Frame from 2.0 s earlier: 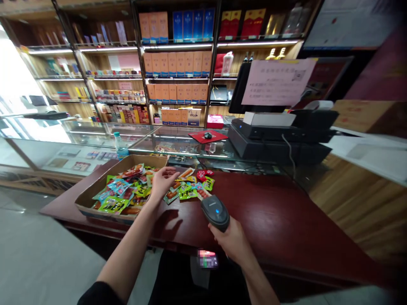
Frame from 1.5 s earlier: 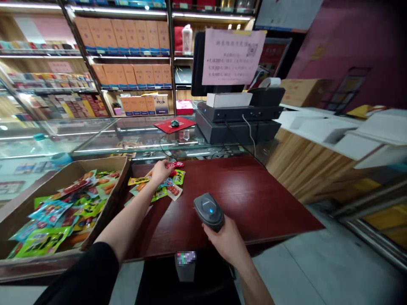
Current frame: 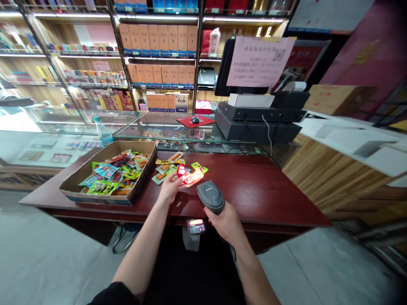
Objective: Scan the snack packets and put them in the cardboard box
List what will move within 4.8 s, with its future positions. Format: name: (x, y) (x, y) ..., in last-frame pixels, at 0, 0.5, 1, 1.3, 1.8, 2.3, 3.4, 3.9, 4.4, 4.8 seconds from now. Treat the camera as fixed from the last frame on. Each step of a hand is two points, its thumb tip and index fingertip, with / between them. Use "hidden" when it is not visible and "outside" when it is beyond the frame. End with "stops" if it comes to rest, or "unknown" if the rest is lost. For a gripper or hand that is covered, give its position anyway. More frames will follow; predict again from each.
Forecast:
gray handheld barcode scanner: (211, 197) (190, 194) (169, 195) (200, 191) (236, 195) (220, 190) (211, 186) (207, 182) (212, 185) (210, 186)
red snack packet: (190, 175) (166, 174) (100, 169) (106, 174) stops
small green snack packet: (200, 168) (200, 168) (200, 168) (200, 168) (201, 169) (199, 166) (158, 146) hidden hidden hidden
left hand: (186, 176)/(180, 175) (163, 177)/(159, 176) (109, 169)/(100, 165) (171, 163)/(167, 160) (201, 167)/(198, 161) (200, 165)/(196, 164) (159, 144)/(154, 145) (145, 145)/(140, 144) unknown
right hand: (206, 207)/(206, 206) (186, 205)/(187, 202) (164, 207)/(165, 202) (196, 202)/(195, 198) (232, 205)/(231, 202) (216, 199)/(216, 196) (207, 194)/(207, 193) (203, 191)/(204, 190) (209, 194)/(209, 191) (208, 195)/(207, 192)

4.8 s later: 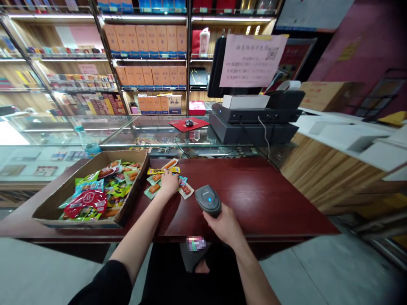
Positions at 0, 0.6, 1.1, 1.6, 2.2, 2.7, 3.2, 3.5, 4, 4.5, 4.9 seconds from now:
gray handheld barcode scanner: (208, 201) (208, 202) (206, 198) (207, 199) (197, 201) (204, 201) (216, 203) (214, 202) (215, 203) (213, 201) (210, 200)
light blue snack packet: (182, 180) (176, 175) (182, 175) (183, 176) (110, 145) (89, 188) stops
small yellow and white snack packet: (186, 190) (186, 190) (186, 190) (186, 190) (186, 190) (186, 190) (188, 191) (191, 194) (187, 182) (189, 183) (174, 173)
left hand: (181, 179)/(179, 177) (175, 174)/(174, 170) (178, 174)/(174, 169) (179, 175)/(175, 169) (111, 146)/(103, 141) (160, 167)/(157, 163) (192, 191)/(188, 182) (195, 198)/(192, 191) (183, 179)/(180, 179) (185, 181)/(180, 180) (168, 172)/(164, 170)
right hand: (206, 212)/(205, 208) (206, 214)/(206, 211) (203, 210)/(202, 206) (203, 210)/(203, 206) (194, 213)/(194, 211) (200, 213)/(200, 209) (213, 214)/(213, 210) (212, 213)/(211, 210) (213, 214)/(211, 208) (211, 213)/(209, 208) (206, 211)/(206, 208)

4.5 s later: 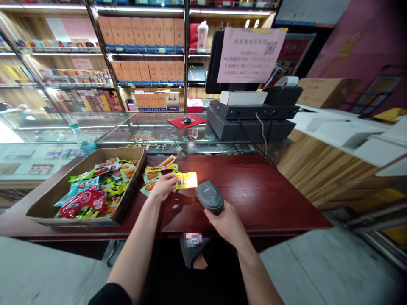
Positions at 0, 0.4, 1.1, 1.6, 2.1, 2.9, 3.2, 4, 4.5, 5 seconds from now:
gray handheld barcode scanner: (210, 197) (207, 196) (200, 195) (213, 198) (214, 200) (217, 201) (212, 199) (200, 196) (223, 202) (223, 201)
small yellow and white snack packet: (186, 180) (172, 170) (68, 179) stops
long yellow sausage packet: (161, 168) (161, 168) (161, 168) (161, 168) (167, 169) (185, 173) (179, 171) (127, 170) (96, 168) (96, 168)
yellow and white sausage packet: (167, 161) (167, 161) (167, 161) (167, 161) (167, 161) (167, 161) (167, 161) (167, 161) (169, 162) (178, 169)
left hand: (182, 178)/(177, 177) (165, 168)/(161, 167) (124, 147)/(121, 147) (166, 167)/(164, 164) (162, 170)/(161, 166) (179, 179)/(178, 172) (172, 177)/(171, 170) (125, 152)/(122, 149) (169, 170)/(168, 162) unknown
right hand: (207, 209)/(206, 204) (203, 207)/(203, 204) (197, 205)/(199, 205) (210, 210)/(209, 207) (212, 212)/(211, 208) (213, 213)/(212, 209) (209, 212)/(209, 208) (197, 206)/(198, 206) (220, 214)/(219, 210) (220, 214)/(218, 209)

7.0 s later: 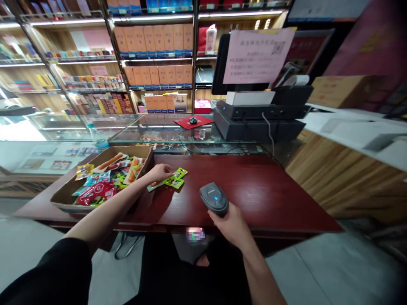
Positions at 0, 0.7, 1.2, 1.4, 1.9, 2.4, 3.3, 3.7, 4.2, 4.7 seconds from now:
gray handheld barcode scanner: (214, 199) (225, 206) (223, 205) (220, 204) (195, 195) (198, 194) (228, 205) (225, 205) (207, 198) (188, 194)
small green snack packet: (179, 174) (198, 174) (200, 175) (198, 174) hidden hidden hidden hidden hidden hidden
small green snack packet: (174, 182) (174, 182) (174, 182) (174, 182) (174, 182) (174, 182) (205, 181) (204, 178) (161, 158) hidden
left hand: (173, 176)/(173, 172) (199, 173)/(193, 170) (201, 173)/(200, 171) (198, 173)/(196, 170) (119, 141)/(115, 141) (148, 154)/(143, 152) (206, 180)/(203, 178) (204, 177)/(201, 175) (162, 157)/(158, 156) (132, 158)/(129, 157)
right hand: (211, 210)/(212, 209) (222, 220)/(221, 213) (220, 217)/(220, 213) (217, 216)/(217, 212) (192, 205)/(194, 205) (195, 205)/(197, 205) (225, 217)/(223, 211) (222, 217)/(220, 211) (204, 209)/(205, 209) (187, 205)/(188, 204)

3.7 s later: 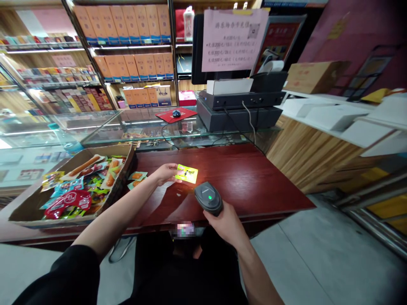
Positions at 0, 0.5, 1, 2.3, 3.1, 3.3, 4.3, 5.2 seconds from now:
gray handheld barcode scanner: (209, 198) (191, 193) (171, 192) (203, 195) (185, 190) (164, 191) (203, 190) (202, 195)
small green snack packet: (186, 174) (139, 157) hidden hidden hidden hidden hidden hidden
green snack packet with pale back: (138, 175) (138, 175) (138, 175) (182, 173) (141, 157) (133, 159) (85, 174) (85, 174)
green snack packet with pale back: (135, 184) (135, 184) (135, 184) (135, 184) (135, 184) (135, 184) (183, 184) (182, 177)
left hand: (187, 172)/(184, 170) (140, 156)/(137, 155) (105, 160)/(103, 159) (180, 172)/(178, 170) (133, 157)/(133, 157) (79, 151)/(80, 150) (183, 185)/(183, 177) (183, 179)/(181, 178)
right hand: (206, 211)/(204, 205) (188, 205)/(190, 205) (170, 203)/(172, 202) (201, 207)/(199, 201) (182, 202)/(184, 200) (164, 202)/(164, 198) (201, 199)/(200, 195) (200, 206)/(198, 200)

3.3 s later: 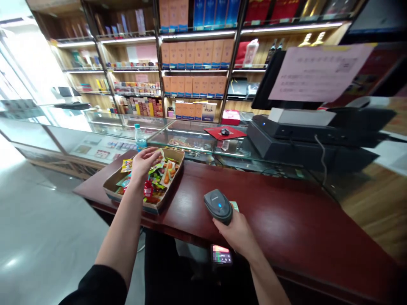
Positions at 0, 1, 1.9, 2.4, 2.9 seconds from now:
gray handheld barcode scanner: (218, 207) (258, 221) (258, 226) (235, 214) (181, 196)
green snack packet with pale back: (189, 166) (151, 168) stops
green snack packet with pale back: (234, 206) (234, 204) (238, 198) (178, 155) (148, 151)
left hand: (163, 151)/(158, 150) (232, 207)/(232, 199) (237, 201)/(232, 199) (183, 161)/(177, 158) (194, 212)/(193, 205)
right hand: (217, 218)/(216, 213) (255, 231)/(253, 225) (256, 238)/(252, 230) (231, 225)/(230, 219) (188, 212)/(185, 190)

